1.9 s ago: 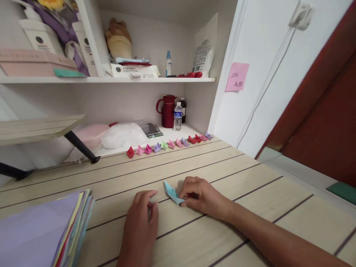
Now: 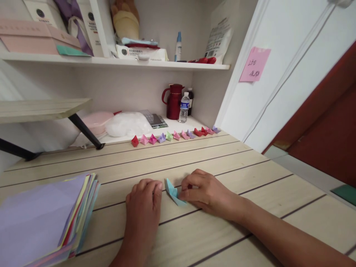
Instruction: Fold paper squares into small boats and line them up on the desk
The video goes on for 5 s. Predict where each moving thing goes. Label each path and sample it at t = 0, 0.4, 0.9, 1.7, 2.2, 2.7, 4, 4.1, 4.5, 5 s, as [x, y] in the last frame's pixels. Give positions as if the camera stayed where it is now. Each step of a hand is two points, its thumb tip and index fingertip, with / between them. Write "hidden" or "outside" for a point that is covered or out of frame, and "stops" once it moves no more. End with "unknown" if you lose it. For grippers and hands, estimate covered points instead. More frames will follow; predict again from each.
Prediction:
light blue paper boat: [174, 194] [175, 193] [174, 195] [166, 197] [169, 194] [172, 203] [178, 186] [178, 187] [175, 191] [176, 195]
left hand: [159, 185]/[162, 187] [159, 186]/[162, 185] [157, 187]/[160, 183] [155, 188]/[158, 183] [154, 188]/[158, 182] [162, 189]/[161, 185] [159, 193]/[161, 176] [158, 192]/[161, 178] [153, 197]/[160, 177] [161, 200]/[168, 186]
right hand: [185, 197]/[181, 201] [179, 219]/[177, 205] [183, 217]/[179, 203] [184, 204]/[183, 194] [175, 209]/[172, 211] [185, 207]/[182, 218] [188, 189]/[183, 187] [183, 203]/[184, 188] [190, 191]/[186, 193] [182, 201]/[177, 190]

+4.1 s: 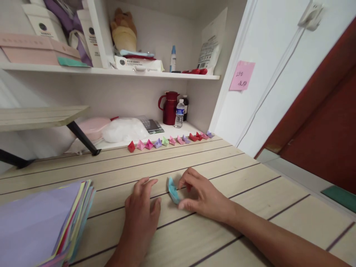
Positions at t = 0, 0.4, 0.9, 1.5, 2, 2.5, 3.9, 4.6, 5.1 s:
light blue paper boat: [173, 191] [170, 195] [171, 199] [171, 199] [178, 203] [178, 202] [182, 199] [188, 198] [193, 203]
left hand: [154, 198]/[157, 183] [149, 203]/[156, 182] [157, 205]/[164, 191] [158, 203]/[165, 190] [167, 206]/[176, 205] [168, 204]/[174, 205] [175, 211]/[182, 204] [174, 207]/[182, 202] [186, 214]/[193, 203]
right hand: [178, 207]/[179, 192] [185, 195]/[181, 197] [177, 205]/[172, 194] [176, 195]/[173, 197] [176, 193]/[177, 200] [177, 194]/[177, 199] [183, 185]/[177, 186] [181, 188]/[180, 191] [192, 190]/[185, 192]

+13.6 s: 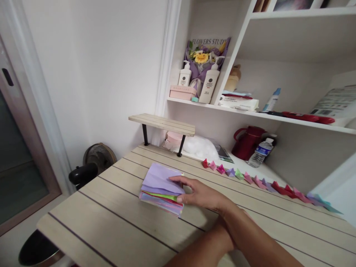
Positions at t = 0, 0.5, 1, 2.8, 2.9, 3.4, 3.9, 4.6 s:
lavender paper square: [163, 179] [163, 182] [198, 173] outside outside outside outside outside
right hand: [178, 204]/[169, 180] [178, 175]/[177, 182] [221, 165]/[222, 178] outside outside outside outside outside

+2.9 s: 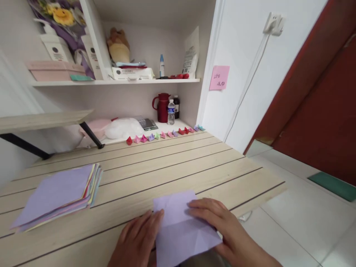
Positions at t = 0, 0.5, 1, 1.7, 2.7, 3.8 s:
lavender paper square: [182, 228] [176, 210] [175, 208] [172, 227] [166, 224] [167, 218]
left hand: [160, 249]/[162, 214] [152, 216]/[145, 190] [178, 235]/[178, 211] [172, 259]/[173, 237] [173, 257]/[176, 229] [171, 248]/[174, 225]
right hand: [209, 235]/[190, 214] [196, 208]/[194, 179] [194, 209]/[188, 188] [194, 223]/[183, 218] [173, 211]/[180, 207] [191, 242]/[182, 208]

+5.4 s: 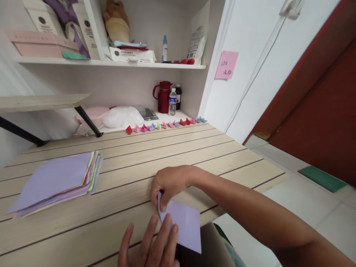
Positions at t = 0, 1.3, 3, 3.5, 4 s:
lavender paper square: [181, 222] [175, 211] [174, 206] [175, 210] [176, 214]
right hand: [163, 214]/[162, 211] [189, 210]/[189, 207] [197, 254]/[187, 211] [203, 237]/[194, 200] [196, 226]/[182, 213]

